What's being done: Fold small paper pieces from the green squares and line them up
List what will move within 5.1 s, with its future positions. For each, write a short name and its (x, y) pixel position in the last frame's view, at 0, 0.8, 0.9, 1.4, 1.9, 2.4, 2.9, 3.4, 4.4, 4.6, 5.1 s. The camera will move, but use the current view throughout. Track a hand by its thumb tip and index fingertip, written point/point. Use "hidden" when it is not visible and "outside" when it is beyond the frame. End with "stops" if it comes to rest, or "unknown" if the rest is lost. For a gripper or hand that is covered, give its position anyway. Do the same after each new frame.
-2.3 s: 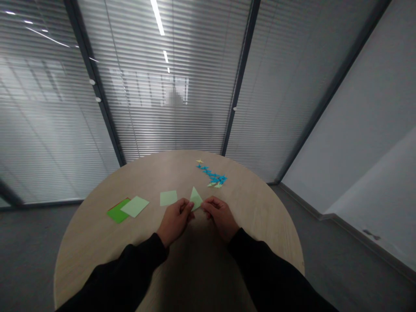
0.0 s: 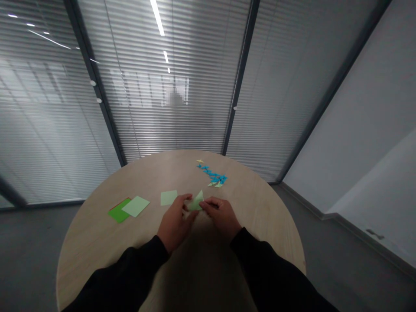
light green folding paper: (196, 203) (197, 208) (198, 206) (191, 201) (191, 203) (194, 201) (195, 205) (195, 208) stops
left hand: (196, 210)/(192, 198) (201, 217)/(204, 206) (199, 213)/(204, 213) (186, 199)/(184, 214) (183, 200)/(182, 189) (193, 209)/(187, 211) (195, 207)/(192, 213) (196, 207)/(194, 211) (194, 205)/(196, 211) (195, 205)/(196, 211) (191, 205)/(192, 209)

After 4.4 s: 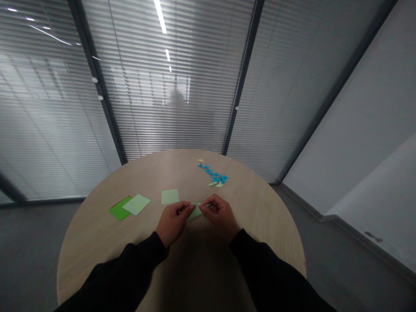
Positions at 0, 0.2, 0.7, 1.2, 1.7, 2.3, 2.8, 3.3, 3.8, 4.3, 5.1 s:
light green folding paper: (196, 211) (196, 210) (196, 209) (195, 206) (195, 207) (197, 204) (197, 201) (195, 201) (193, 199) (192, 197) (190, 196)
left hand: (195, 205)/(196, 211) (196, 205)/(197, 211) (192, 204)/(193, 209) (191, 202)/(192, 208) (192, 202)/(193, 208) (194, 202)/(194, 207) (192, 200)/(194, 206) (191, 199)/(193, 205) (188, 198)/(190, 203) (190, 198)/(193, 208) (195, 201)/(194, 207)
right hand: (200, 206)/(205, 207) (199, 206)/(205, 207) (203, 204)/(208, 204) (209, 195)/(203, 199) (203, 201)/(202, 209) (197, 208)/(197, 215) (195, 208)/(194, 215) (190, 213)/(188, 221) (190, 215)/(187, 223) (192, 211)/(190, 222) (191, 210)/(193, 219)

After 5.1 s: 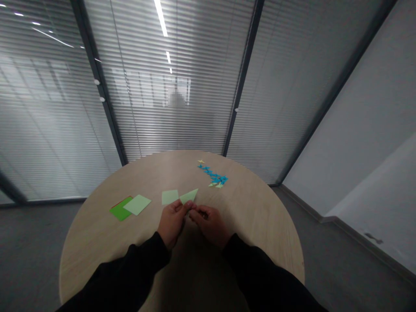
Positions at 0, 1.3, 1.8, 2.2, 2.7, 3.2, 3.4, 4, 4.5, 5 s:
light green folding paper: (190, 197) (198, 198) (195, 199) (199, 205) (199, 203) (199, 206) (198, 206) (196, 205) (196, 205) (198, 211)
right hand: (191, 211)/(192, 220) (206, 199)/(207, 200) (200, 205)/(202, 207) (200, 205)/(202, 210) (202, 203)/(201, 206) (198, 208)/(199, 211) (198, 209)/(200, 212) (198, 210)/(196, 208) (198, 210)/(197, 210) (199, 206)/(202, 206)

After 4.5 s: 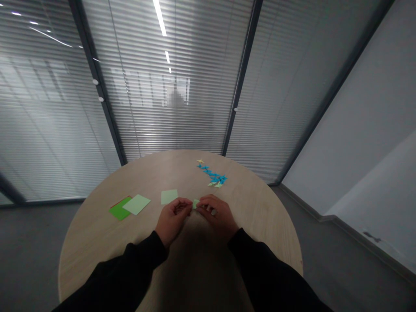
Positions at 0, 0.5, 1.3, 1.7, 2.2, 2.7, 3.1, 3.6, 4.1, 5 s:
left hand: (193, 206)/(191, 206) (194, 207)/(191, 207) (197, 209)/(196, 209) (196, 207)/(194, 211) (192, 203)/(191, 206) (193, 204)/(193, 210) (195, 208)/(196, 210) (198, 213)/(198, 216) (195, 211)/(193, 217) (194, 209)/(195, 218)
right hand: (197, 209)/(196, 209) (198, 205)/(201, 205) (198, 207)/(199, 206) (197, 207)/(199, 211) (197, 208)/(195, 207) (195, 210)/(193, 211) (196, 211)/(197, 214) (199, 209)/(201, 216) (197, 214)/(195, 208) (198, 208)/(197, 209)

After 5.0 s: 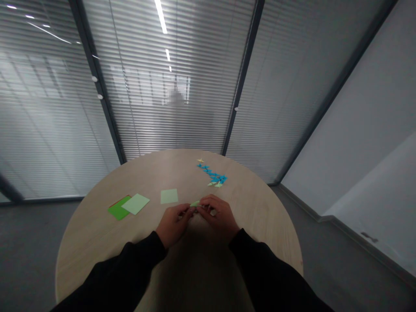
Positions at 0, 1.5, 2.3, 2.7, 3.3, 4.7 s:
left hand: (194, 208)/(195, 217) (194, 206)/(196, 208) (195, 206)/(196, 209) (193, 204)/(192, 207) (192, 204)/(193, 205) (195, 208)/(191, 215)

